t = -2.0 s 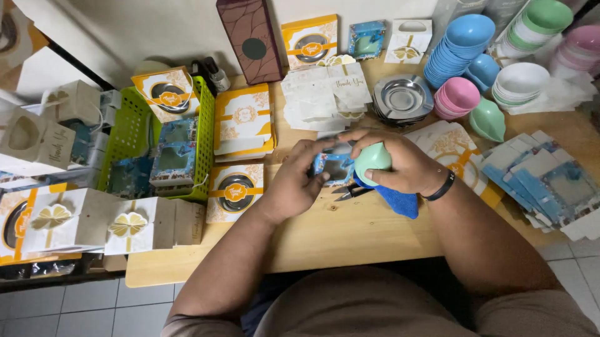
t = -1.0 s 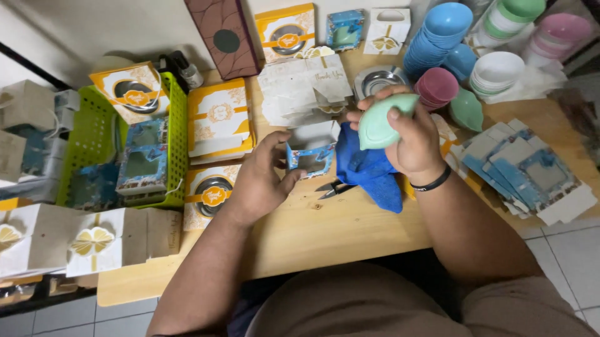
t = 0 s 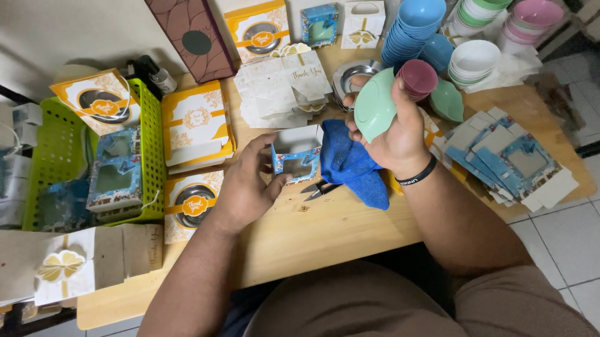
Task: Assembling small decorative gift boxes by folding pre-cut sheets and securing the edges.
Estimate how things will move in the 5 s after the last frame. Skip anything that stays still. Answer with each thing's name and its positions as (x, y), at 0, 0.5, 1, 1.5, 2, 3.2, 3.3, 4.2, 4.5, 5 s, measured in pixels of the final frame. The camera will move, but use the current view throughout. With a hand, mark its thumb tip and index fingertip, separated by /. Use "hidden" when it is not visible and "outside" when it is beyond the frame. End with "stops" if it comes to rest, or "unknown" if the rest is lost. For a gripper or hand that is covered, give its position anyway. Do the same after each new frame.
green leaf-shaped bowl: (375, 106) (343, 131) (337, 116) (334, 124) (322, 152) (308, 175) (308, 175) (302, 156) (303, 152) (305, 165)
blue window gift box: (297, 158) (297, 160) (300, 160) (306, 165) (309, 173) (309, 169) (309, 169) (302, 153) (304, 150) (305, 160)
left hand: (288, 175)/(273, 135) (289, 174)/(275, 131) (290, 178)/(278, 134) (296, 181)/(287, 138) (301, 182)/(299, 141) (305, 181)/(291, 137) (304, 180)/(289, 136) (292, 163)/(277, 128) (310, 187)/(277, 124) (303, 188)/(281, 136)
right hand: (402, 80)/(357, 81) (321, 169)/(333, 93) (332, 142)/(353, 84) (334, 133)/(339, 97) (329, 146)/(327, 128) (313, 162)/(299, 162) (314, 163)/(300, 161) (318, 150)/(316, 109) (320, 143)/(319, 105) (324, 153)/(319, 138)

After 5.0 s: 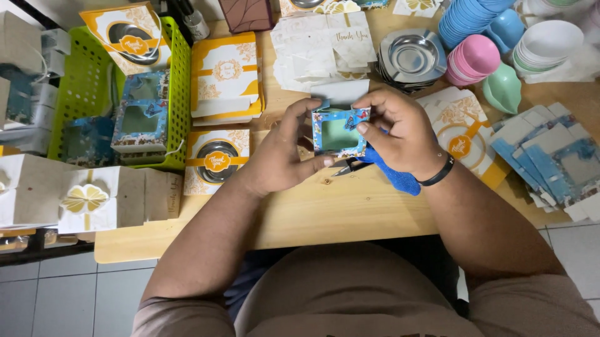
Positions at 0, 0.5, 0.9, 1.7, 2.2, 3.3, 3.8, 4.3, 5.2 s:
green leaf-shaped bowl: (338, 135) (347, 148) (348, 149) (366, 111) (375, 113) (400, 92) (356, 113) (364, 102) (349, 122)
blue window gift box: (339, 129) (345, 145) (346, 146) (339, 133) stops
left hand: (332, 159)/(319, 99) (336, 151)/(338, 103) (333, 151)/(335, 104) (328, 142)/(321, 96) (329, 139)/(326, 98) (327, 144)/(326, 103) (331, 141)/(326, 98) stops
right hand: (360, 125)/(358, 108) (362, 125)/(346, 114) (361, 131)/(360, 132) (393, 90)/(390, 91) (396, 107)/(385, 93) (405, 90)/(418, 61) (376, 113)/(384, 103) (377, 98)/(386, 97) (370, 111)/(361, 104)

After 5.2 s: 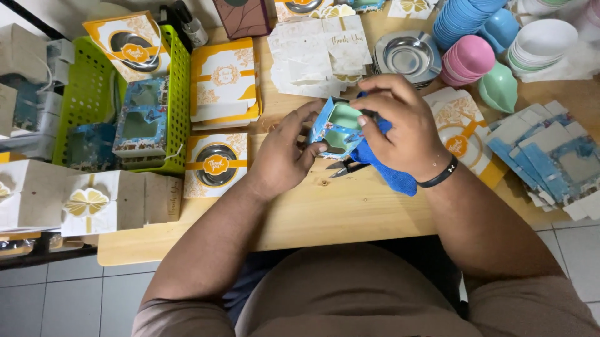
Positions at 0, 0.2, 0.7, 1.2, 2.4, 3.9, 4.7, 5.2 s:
green leaf-shaped bowl: (343, 124) (338, 135) (340, 143) (343, 150) (344, 149) (326, 150) (322, 146) (335, 142)
blue window gift box: (337, 134) (334, 135) (337, 139) (343, 146) (344, 146) (332, 146) (329, 142) (336, 141)
left hand: (326, 142)/(319, 100) (325, 143)/(320, 100) (329, 146)/(327, 106) (333, 152)/(333, 116) (330, 148)/(335, 114) (351, 167)/(320, 103) (352, 161)/(306, 95) (319, 136)/(321, 109)
right hand: (364, 112)/(354, 106) (354, 119)/(342, 116) (349, 121)/(343, 116) (353, 123)/(350, 125) (354, 130)/(340, 119) (349, 129)/(334, 112) (348, 156)/(318, 110) (348, 127)/(332, 108)

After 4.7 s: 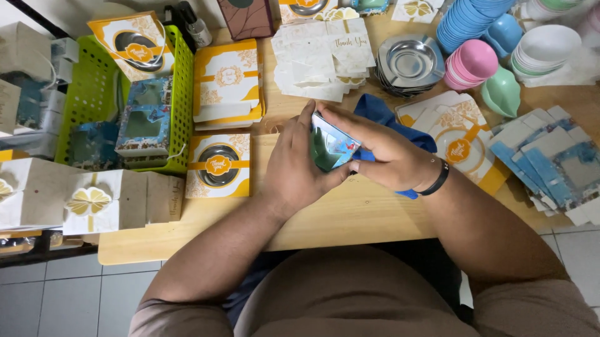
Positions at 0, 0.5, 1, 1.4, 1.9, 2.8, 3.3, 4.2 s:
green leaf-shaped bowl: (327, 149) (339, 145) (326, 134) (318, 136) (292, 70) (53, 120) (29, 145) hidden
blue window gift box: (333, 145) (340, 144) (328, 133) (329, 132) (315, 72) (72, 121) (81, 140) (81, 140)
left hand: (356, 164)/(311, 98) (323, 139)/(326, 112) (315, 126)/(316, 105) (317, 122)/(317, 99) (344, 157)/(348, 130) (313, 157)/(314, 141) (311, 155)/(311, 141) (328, 148)/(329, 138)
right hand: (352, 159)/(323, 113) (353, 130)/(337, 111) (334, 162)/(337, 99) (349, 170)/(339, 98) (339, 92)/(338, 56) (105, 139)/(95, 109) (131, 112)/(110, 95) (370, 182)/(369, 177)

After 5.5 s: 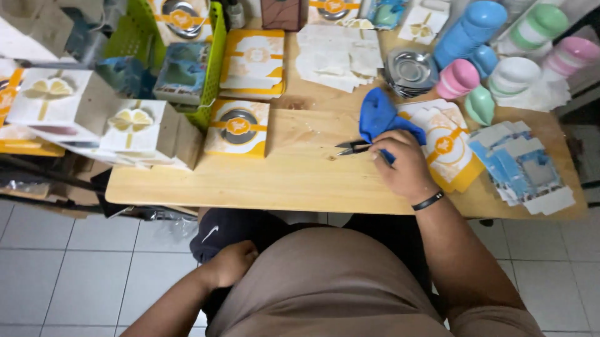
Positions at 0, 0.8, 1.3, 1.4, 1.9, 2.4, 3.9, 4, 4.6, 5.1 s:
orange and white thank-you box sheet: (254, 60) (264, 54) (269, 16) (271, 2) (335, 59) (342, 85) (342, 101) (350, 91) (344, 63) (343, 70)
left hand: (255, 252)/(255, 262) (289, 63)/(253, 36) (260, 38)/(257, 45) (248, 20)/(248, 14) (289, 61)/(299, 60) (321, 91)/(313, 77) (307, 85)/(310, 99) (319, 95)/(317, 106) (321, 80)/(316, 101) (311, 90)/(306, 109)
right hand: (373, 152)/(372, 151) (375, 157)/(373, 155) (375, 158)/(373, 156) (374, 158)/(371, 155) (380, 134)/(386, 109) (359, 89)/(365, 61) (372, 77)/(366, 90) (382, 69)/(370, 81) (371, 72)/(361, 83) (374, 70)/(361, 82)

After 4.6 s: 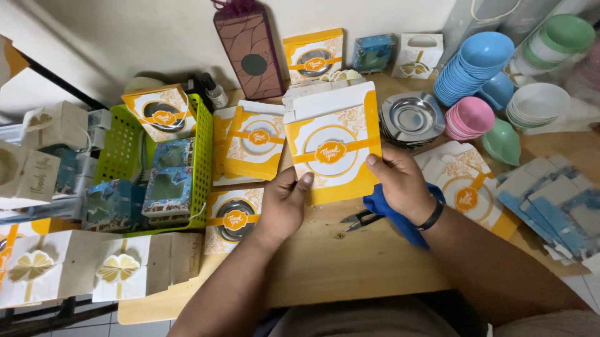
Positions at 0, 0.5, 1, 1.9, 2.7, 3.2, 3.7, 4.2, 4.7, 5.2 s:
orange and white thank-you box sheet: (333, 145) (334, 150) (325, 149) (314, 187) (303, 160) (311, 161) (325, 179) (348, 190) (339, 168) (346, 169)
black thread snips: (362, 220) (362, 220) (362, 220) (362, 220) (360, 220) (349, 215) (394, 204) (422, 172) (405, 193) (413, 196)
left hand: (312, 167)/(311, 189) (305, 171)/(303, 193) (308, 172)/(299, 132) (295, 193)/(284, 165) (273, 171)/(271, 168) (288, 175)/(285, 170) (309, 190)/(306, 180) (332, 205)/(329, 204) (335, 210)/(338, 194) (354, 232)/(350, 202)
right hand: (364, 151)/(356, 162) (367, 151)/(356, 163) (363, 169)/(347, 147) (347, 191)/(342, 180) (365, 226)/(356, 211) (354, 222)/(351, 208) (389, 204)/(384, 189) (414, 186)/(406, 181) (382, 192)/(390, 195) (392, 195)/(407, 197)

